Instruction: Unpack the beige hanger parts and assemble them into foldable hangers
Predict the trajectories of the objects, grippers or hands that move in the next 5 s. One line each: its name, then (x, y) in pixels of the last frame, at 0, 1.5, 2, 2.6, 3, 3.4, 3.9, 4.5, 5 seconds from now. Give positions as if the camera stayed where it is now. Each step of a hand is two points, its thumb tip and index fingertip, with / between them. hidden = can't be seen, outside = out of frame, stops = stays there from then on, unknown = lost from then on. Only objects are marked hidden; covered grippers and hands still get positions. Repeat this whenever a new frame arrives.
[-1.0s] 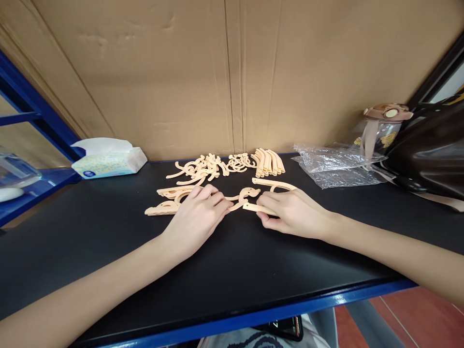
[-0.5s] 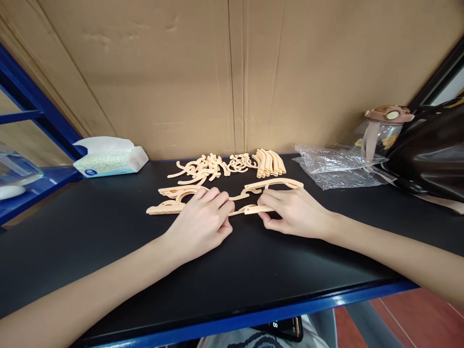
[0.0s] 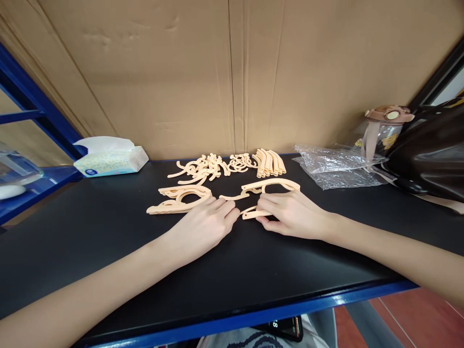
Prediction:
small beige hanger clip: (245, 211) (240, 211) (239, 217) (239, 216) (236, 222) stops
left hand: (231, 218)/(231, 221) (219, 215)/(237, 209) (244, 222)/(232, 222) (239, 218)/(228, 229) (244, 228)/(228, 232) (248, 232)/(227, 232) (249, 235)/(225, 233) (248, 232)/(223, 234) (248, 231)/(224, 233)
right hand: (262, 216)/(267, 216) (261, 215)/(264, 215) (261, 217)/(264, 217) (258, 221)/(263, 217) (258, 226)/(262, 222) stops

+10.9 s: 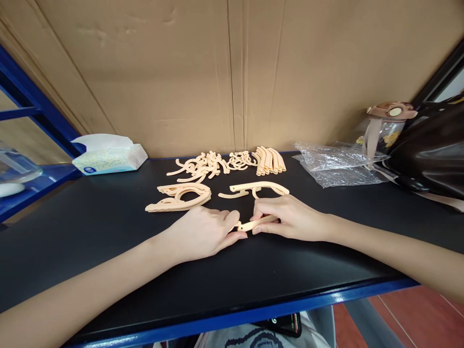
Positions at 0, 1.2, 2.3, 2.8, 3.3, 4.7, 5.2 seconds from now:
left hand: (246, 233)/(226, 231) (245, 232)/(224, 231) (245, 235)/(226, 234) (246, 240)/(228, 237) (242, 229)/(232, 234) (239, 233)/(248, 233) (232, 221)/(244, 225)
right hand: (257, 230)/(262, 227) (255, 232)/(261, 229) (253, 237)/(262, 230) (253, 236)/(261, 230) (253, 228)/(256, 224) (259, 191)/(257, 182) (260, 190)/(261, 177)

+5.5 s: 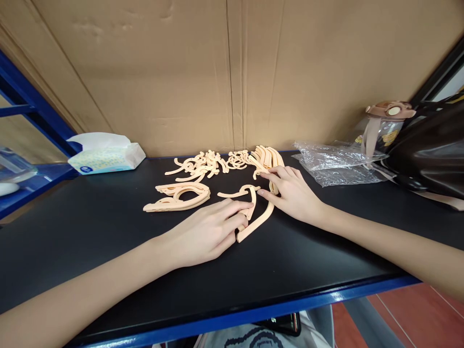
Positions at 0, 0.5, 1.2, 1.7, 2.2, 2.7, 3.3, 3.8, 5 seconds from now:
beige folding hanger body with hook: (265, 200) (266, 201) (261, 203) (257, 209) (257, 212) (257, 213) (258, 218) stops
left hand: (234, 228)/(244, 233) (245, 243)/(248, 236) (236, 238)/(253, 237) (236, 229)/(250, 229) (237, 229)/(252, 228) (237, 229)/(249, 228) (249, 245)/(234, 237) (251, 246)/(235, 235) (245, 237)/(236, 235)
right hand: (260, 190)/(260, 175) (268, 189)/(255, 181) (268, 195)/(249, 190) (265, 203)/(248, 207) (261, 207)/(251, 214) (257, 202)/(250, 205) (260, 195)/(272, 204) (255, 228)/(264, 222) (256, 234)/(262, 221)

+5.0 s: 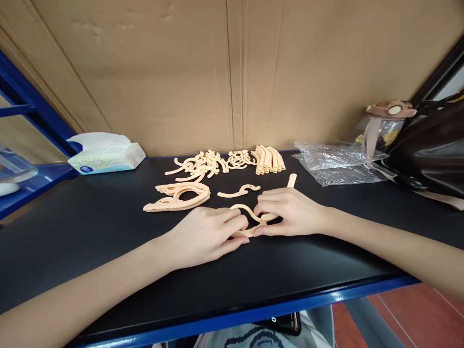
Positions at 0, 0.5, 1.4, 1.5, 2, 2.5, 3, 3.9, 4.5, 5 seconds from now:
beige folding hanger body with hook: (257, 220) (254, 218) (250, 222) (250, 221) (251, 221) (251, 221) (250, 221) (251, 221) (251, 227) (250, 229)
small beige hanger clip: (239, 192) (239, 192) (239, 192) (239, 192) (239, 192) (239, 192) (239, 192) (247, 193) (254, 198) (264, 208)
left hand: (245, 237)/(236, 236) (244, 234)/(233, 236) (224, 192)/(225, 178) (225, 195)/(225, 180) (227, 196)/(227, 188) (228, 198)/(225, 188) (229, 200)/(227, 190) (239, 218)/(244, 204) (240, 239)/(254, 238) (244, 241)/(255, 228)
right hand: (256, 234)/(262, 221) (254, 221)/(259, 218) (256, 228)/(255, 223) (256, 226)/(254, 222) (255, 225)/(253, 222) (256, 225)/(254, 222) (256, 225)/(254, 222) (260, 197)/(260, 200) (262, 208)/(261, 209) (265, 210)/(265, 212)

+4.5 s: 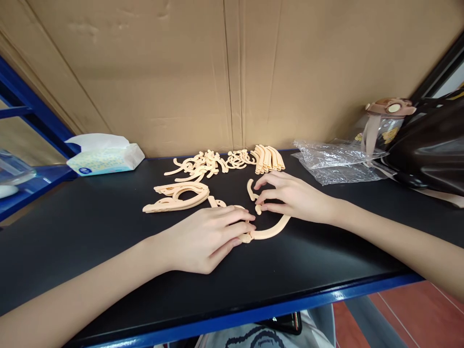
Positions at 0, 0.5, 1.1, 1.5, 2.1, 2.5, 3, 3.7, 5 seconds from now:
beige folding hanger body with hook: (251, 227) (250, 229) (251, 219) (251, 218) (252, 212) (251, 212) (249, 207) (245, 198) (243, 203)
small beige hanger clip: (254, 197) (264, 208) (256, 194) (258, 197) (256, 198) (256, 200) (257, 194) (263, 182) (261, 189)
left hand: (240, 240)/(254, 238) (244, 241)/(255, 228) (235, 226)/(250, 223) (240, 238)/(234, 236) (234, 231)/(237, 230) (241, 234)/(246, 229) (233, 220)/(235, 224) (229, 214)/(230, 214) (238, 215)/(231, 214)
right hand: (262, 208)/(261, 208) (265, 210)/(265, 211) (261, 194)/(261, 196) (256, 203)/(265, 204) (258, 199)/(265, 205) (258, 200)/(262, 206) (260, 195)/(263, 202) (269, 178)/(271, 192) (265, 188)/(264, 196)

